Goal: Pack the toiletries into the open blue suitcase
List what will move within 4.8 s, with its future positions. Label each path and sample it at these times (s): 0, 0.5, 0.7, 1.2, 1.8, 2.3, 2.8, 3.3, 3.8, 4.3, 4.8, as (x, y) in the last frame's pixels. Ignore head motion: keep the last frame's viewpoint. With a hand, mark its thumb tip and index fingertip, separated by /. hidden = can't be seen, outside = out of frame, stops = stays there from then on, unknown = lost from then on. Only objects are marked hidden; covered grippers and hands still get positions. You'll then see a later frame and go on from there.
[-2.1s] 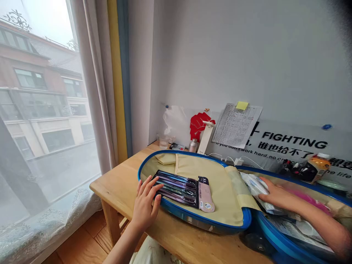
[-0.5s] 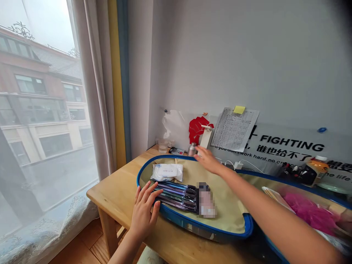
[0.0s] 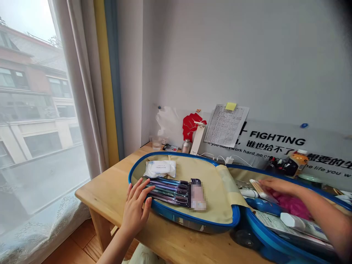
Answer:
pack of cotton swabs: (259, 188) (259, 177) (259, 174) (189, 172) (184, 172) stops
pink bath pouf: (291, 204) (291, 204) (291, 204) (291, 204) (291, 204) (204, 186) (164, 177) (141, 172) (144, 173) stops

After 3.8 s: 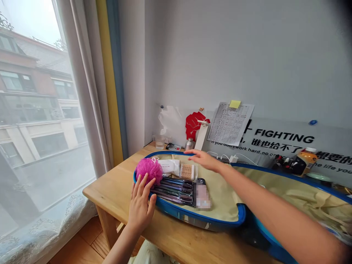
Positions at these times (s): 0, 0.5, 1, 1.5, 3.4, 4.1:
blue bottle: (271, 205) (271, 205) (269, 204) (235, 174) (175, 177) (175, 177)
large white toothpaste tube: (312, 225) (312, 225) (312, 225) (312, 225) (300, 213) (173, 187)
right hand: (186, 156)/(184, 154) (265, 195)/(261, 193) (279, 211)/(267, 201) (235, 178)/(232, 172) (308, 217)/(297, 207) (178, 194)/(173, 181)

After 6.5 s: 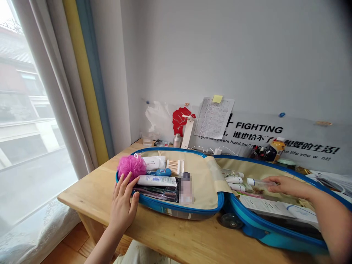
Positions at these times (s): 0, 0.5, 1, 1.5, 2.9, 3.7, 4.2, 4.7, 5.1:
small clear tube with white cap: (259, 183) (192, 170) (186, 186) stops
clear bottle with barcode label: hidden hidden hidden hidden (186, 165) (185, 169) (185, 174) stops
right hand: (263, 185)/(261, 184) (196, 172)/(197, 170) (196, 163)/(197, 161) (224, 166)/(224, 166) (194, 168)/(184, 162) (191, 171)/(185, 164) (192, 168)/(192, 165) (226, 172)/(228, 172) (230, 179)/(232, 180)

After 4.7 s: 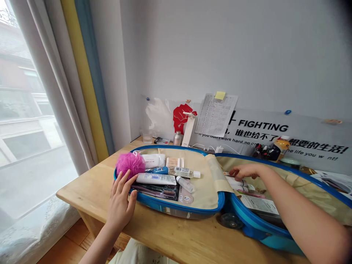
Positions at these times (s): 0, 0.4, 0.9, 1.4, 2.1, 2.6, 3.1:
small white tube: (234, 182) (232, 180) (203, 150) (185, 166) stops
right hand: (228, 171)/(229, 171) (231, 178)/(234, 179) (207, 154)/(203, 147) (188, 167)/(187, 165) (225, 170)/(227, 171) (222, 178)/(225, 180) (201, 166)/(195, 164)

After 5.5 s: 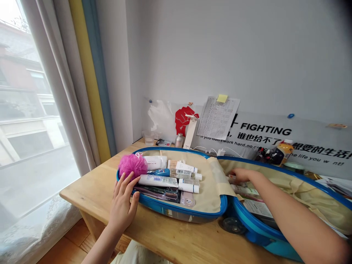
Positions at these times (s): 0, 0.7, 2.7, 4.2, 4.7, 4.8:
slim white and orange tube: hidden (199, 156) (191, 164) stops
pale green-white tube: hidden hidden (248, 191) (248, 191) (243, 169) (242, 165)

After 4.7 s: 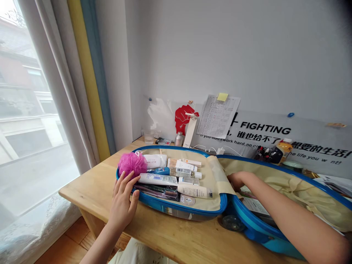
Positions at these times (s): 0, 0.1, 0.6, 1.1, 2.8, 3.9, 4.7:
pale green-white tube: (243, 170) (242, 165) (237, 148) (194, 152) (191, 157) stops
lime green comb: hidden hidden hidden hidden hidden (250, 182) (188, 168)

